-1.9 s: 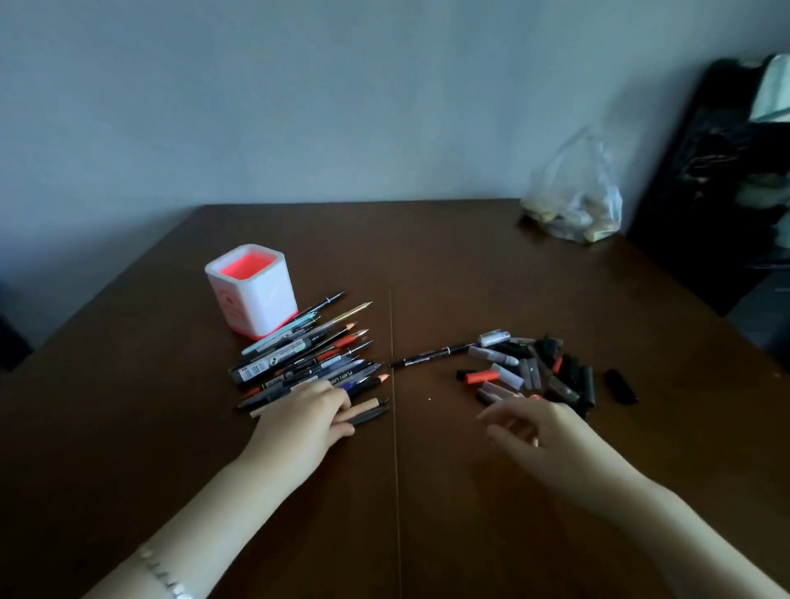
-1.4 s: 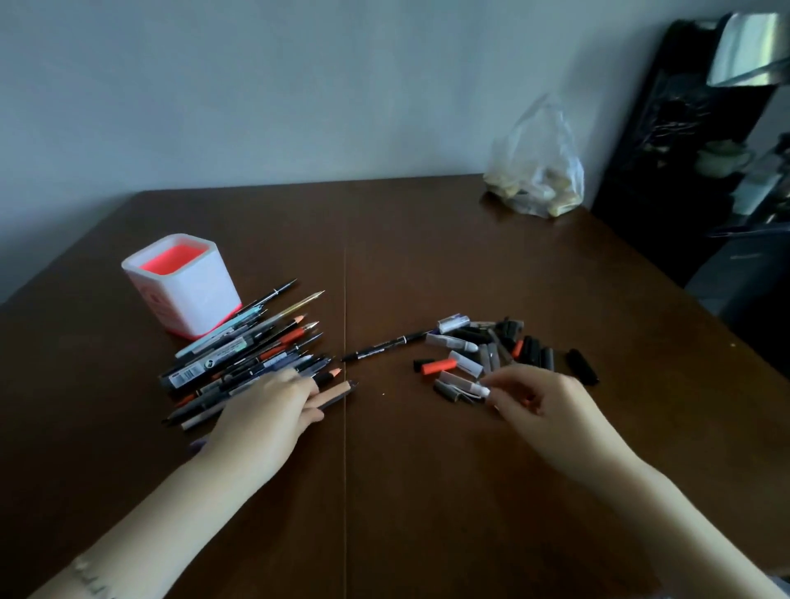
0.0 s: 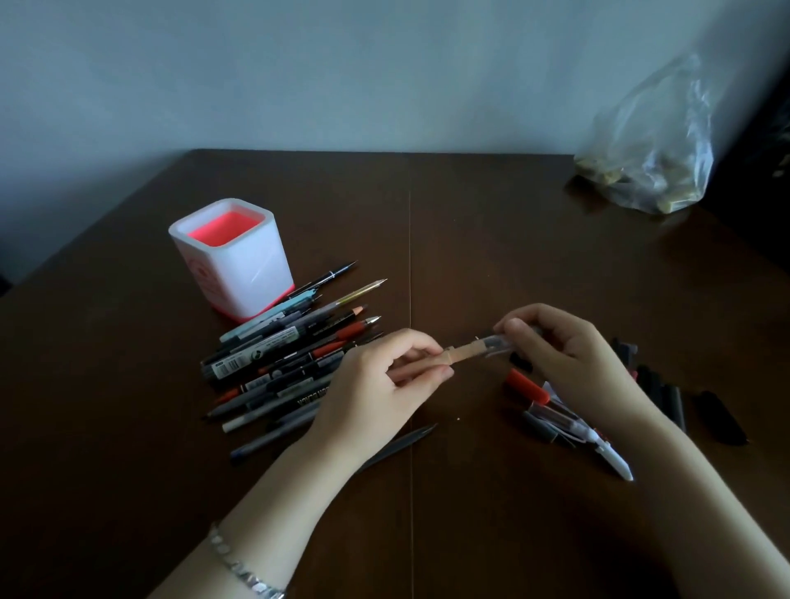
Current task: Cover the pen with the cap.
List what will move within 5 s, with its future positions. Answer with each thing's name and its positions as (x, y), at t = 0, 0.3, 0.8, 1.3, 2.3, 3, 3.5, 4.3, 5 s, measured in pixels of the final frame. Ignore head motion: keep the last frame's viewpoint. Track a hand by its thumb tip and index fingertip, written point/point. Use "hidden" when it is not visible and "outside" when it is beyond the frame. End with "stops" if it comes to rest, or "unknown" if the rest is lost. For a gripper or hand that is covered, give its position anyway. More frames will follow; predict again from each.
peach patterned pen: (438, 361) (440, 369) (427, 369) (513, 267) (472, 313) stops
clear cap with white tip: (500, 343) (487, 360) (482, 360) (574, 274) (517, 315) stops
grey translucent gel pen: (377, 456) (377, 456) (377, 456) (377, 456) (420, 380) (429, 368) (438, 376) (433, 391) (437, 397)
frosted translucent cap: hidden hidden hidden hidden hidden (569, 340) (515, 348) (608, 369) (609, 373)
left hand: (454, 368)/(449, 353) (449, 375)/(452, 356) (439, 375)/(448, 359) (404, 360)/(396, 352) (441, 368)/(442, 363) (430, 367)/(444, 347) (446, 380)/(460, 364) (445, 389)/(461, 371) (449, 396)/(467, 381)
right hand: (502, 320)/(490, 329) (474, 341)/(462, 351) (460, 346)/(450, 356) (536, 268)/(537, 256) (539, 405)/(542, 396) (569, 342)/(567, 346) (531, 331)/(508, 336) (611, 365)/(615, 376) (610, 406)/(618, 403)

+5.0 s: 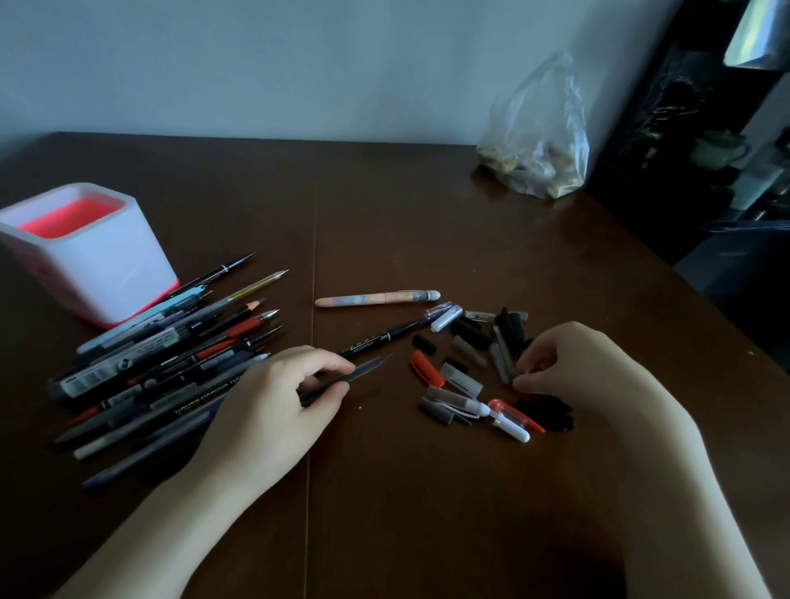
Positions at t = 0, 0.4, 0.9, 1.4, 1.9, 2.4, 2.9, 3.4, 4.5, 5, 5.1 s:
grey translucent gel pen: (327, 387) (330, 387) (334, 376) (331, 382) (340, 391) (365, 291) (355, 301) stops
clear gel pen cap: hidden (429, 339) (411, 348) (402, 360) (408, 377) (414, 282) (404, 313) stops
black pencil with pink tip: (244, 418) (244, 418) (244, 418) (244, 418) (244, 418) (244, 418) (244, 418) (344, 354) (313, 378) (351, 298) (349, 290)
clear pencil cap: hidden hidden hidden hidden hidden hidden hidden hidden (374, 358) (410, 298) (406, 303)
pen with blue grip: (167, 437) (167, 437) (167, 437) (167, 437) (167, 437) (167, 437) (167, 437) (167, 437) (167, 437) (167, 437) (128, 454)
left hand: (346, 385)/(363, 367) (354, 384)/(364, 365) (351, 378)/(362, 359) (353, 380)/(365, 361) (362, 389)/(376, 370) (225, 371)/(227, 365) (262, 398)/(260, 379) (350, 369)/(347, 358) (336, 375)/(343, 364) (221, 388)/(208, 373) (220, 412)/(210, 386)
right hand: (505, 377)/(511, 373) (424, 333)/(412, 329) (401, 352)/(386, 348) (398, 360)/(385, 353) (377, 385)/(358, 382) (392, 282)/(383, 278) (421, 382)/(402, 378) (483, 346)/(473, 331) (384, 354)/(366, 354) (396, 292)/(385, 280) (387, 288)/(377, 279)

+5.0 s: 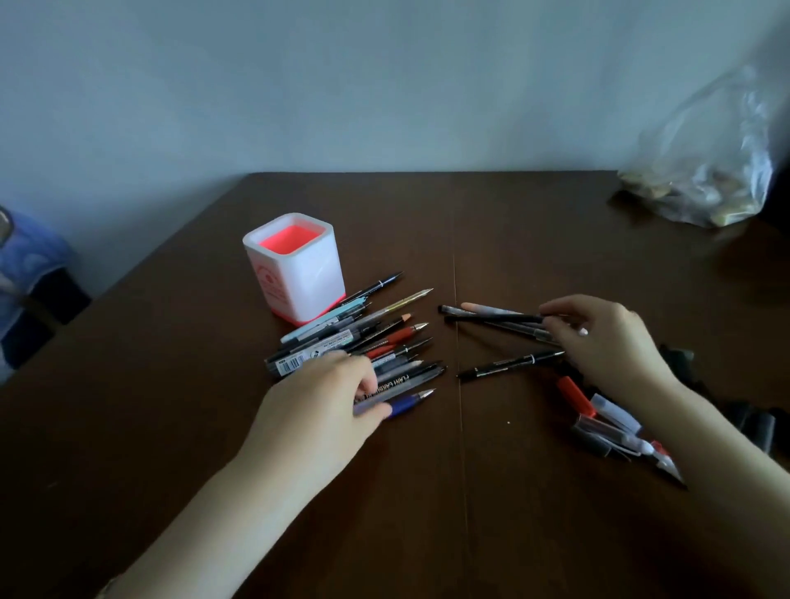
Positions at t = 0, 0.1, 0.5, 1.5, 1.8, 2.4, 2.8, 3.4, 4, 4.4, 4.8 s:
black pencil with pink tip: (506, 319) (502, 311) (483, 329) stops
clear pencil cap: (568, 324) (563, 327) (542, 342) stops
pen with blue grip: (383, 414) (370, 420) (407, 391) (468, 365) (466, 363) (475, 373) (481, 372) (528, 298) (537, 312) stops
clear cap with blue clip: (595, 345) (595, 345) (595, 345) (631, 344) (616, 288) (543, 345) (532, 354) (577, 304) (590, 330) stops
black twin-tip marker: (510, 366) (510, 366) (510, 366) (510, 366) (510, 366) hidden hidden (522, 366) (485, 331) (472, 318) (498, 325)
large black marker cap: hidden hidden hidden hidden hidden hidden hidden hidden hidden (686, 363) (583, 322)
left hand: (401, 384)/(390, 370) (398, 404)/(388, 381) (420, 391)/(416, 377) (486, 373)/(482, 358) (486, 370)/(481, 359) (494, 378)/(496, 367) (496, 368)/(492, 358) (507, 386)/(521, 355) (457, 350)/(467, 321) (462, 347)/(477, 331) (489, 362)/(495, 360)
right hand: (546, 316)/(534, 305) (536, 312)/(525, 302) (684, 355)/(668, 346) (609, 342)/(595, 324) (615, 290)/(602, 283) (553, 328)/(531, 337) (539, 342)/(521, 342) (593, 302)/(578, 296) (709, 453)/(697, 444) (676, 373)/(660, 334) (590, 325)/(584, 298)

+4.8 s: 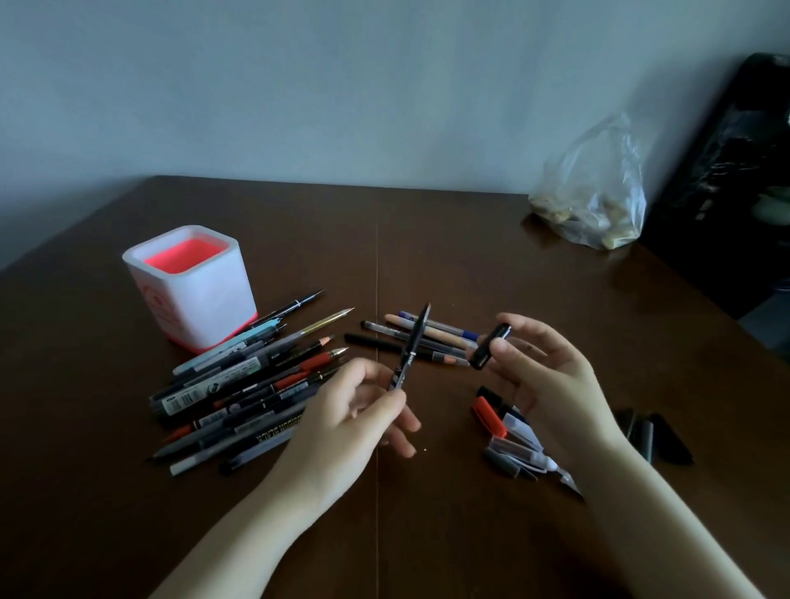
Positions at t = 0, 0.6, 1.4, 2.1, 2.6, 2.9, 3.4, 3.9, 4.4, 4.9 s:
black twin-tip marker: (410, 351) (444, 398) (438, 400) (358, 387) (381, 384) (386, 392) (387, 406) (390, 405) (399, 415) (382, 407)
large black marker cap: (490, 346) (488, 355) (489, 369) (349, 457) hidden hidden hidden hidden hidden hidden
small black cap: hidden hidden hidden hidden hidden (557, 370) (485, 331) (450, 366) (445, 392) (485, 353)
left hand: (402, 390)/(407, 387) (428, 416)/(435, 423) (427, 418)/(433, 399) (389, 351)/(378, 361) (398, 386)/(404, 375) (403, 392)/(407, 379) (411, 402)/(422, 385) (411, 401)/(420, 380) (413, 410)/(424, 394) (406, 399)/(413, 380)
right hand: (496, 349)/(491, 321) (490, 368)/(492, 336) (465, 393)/(478, 354) (570, 371)/(563, 364) (544, 369)/(538, 358) (547, 365)/(540, 355) (477, 337)/(460, 325) (460, 371)/(456, 352) (440, 396)/(433, 384) (483, 353)/(478, 345)

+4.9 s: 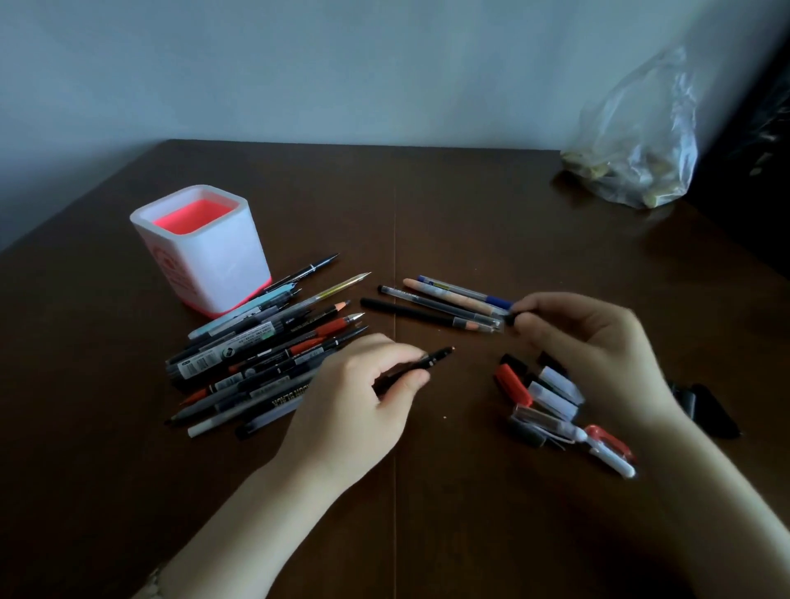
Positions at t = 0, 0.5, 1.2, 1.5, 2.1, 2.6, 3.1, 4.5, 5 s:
black twin-tip marker: (401, 374) (404, 380) (423, 383) (423, 386) (431, 384) (506, 271) (486, 279) stops
large black marker cap: hidden hidden hidden hidden hidden (481, 325) hidden (529, 282) (529, 282)
small black marker cap: hidden (506, 345) (484, 355) (463, 368) (476, 370) (539, 207) (438, 274) stops
black twin-tip marker: hidden hidden hidden hidden hidden hidden hidden (425, 350) (436, 375)
left hand: (427, 366)/(434, 346) (431, 374)/(435, 351) (444, 381)/(453, 358) (446, 385)/(449, 361) (450, 391)/(448, 372) (390, 339)/(389, 306) (307, 335)/(311, 318) (420, 357)/(431, 356) (445, 377)/(449, 363)
right hand: (512, 318)/(507, 308) (514, 346)/(503, 328) (480, 355)/(476, 341) (465, 372)/(458, 358) (458, 377)/(453, 354) (508, 221)/(497, 217) (475, 272)/(470, 251) (581, 306)/(575, 298) (570, 341)/(556, 325)

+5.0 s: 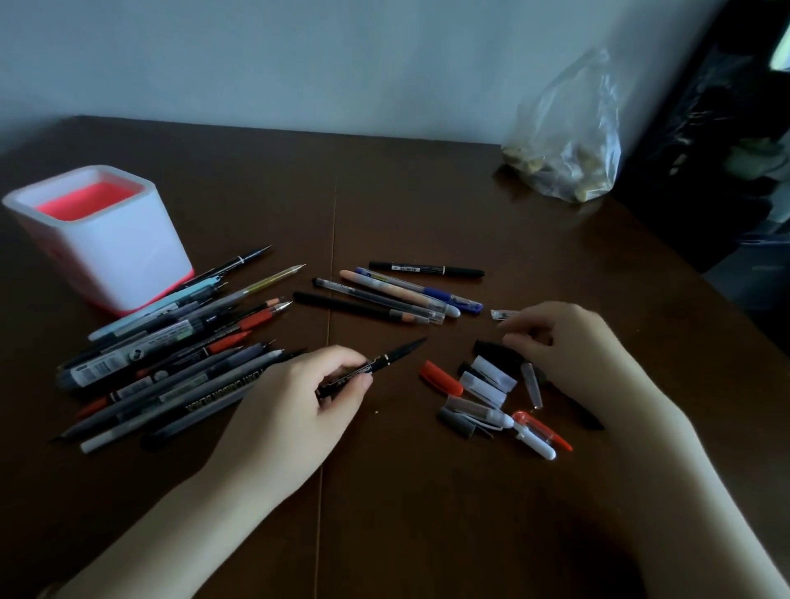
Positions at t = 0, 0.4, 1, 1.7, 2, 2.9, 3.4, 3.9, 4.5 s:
black twin-tip marker: (364, 369) (365, 367) (367, 378) (362, 367) (369, 369) (365, 364) (433, 369) (449, 369) (413, 367)
long black cap: hidden (459, 329) (427, 359) (505, 323) hidden hidden hidden hidden hidden
glossy black marker cap: hidden hidden hidden hidden hidden hidden (611, 387) (570, 366) (513, 318)
left hand: (372, 371)/(379, 357) (367, 376)/(380, 358) (381, 383)/(390, 356) (373, 368)/(378, 346) (379, 377)/(384, 349) (377, 369)/(386, 344) (441, 367)/(448, 334) (458, 368)/(460, 339) (420, 371)/(426, 343)
right hand: (500, 330)/(489, 315) (448, 334)/(437, 313) (416, 360)/(397, 344) (470, 324)/(459, 309) (564, 313)/(563, 316) (467, 341)/(463, 330) (596, 381)/(612, 376) (541, 353)/(568, 338) (506, 309)/(510, 283)

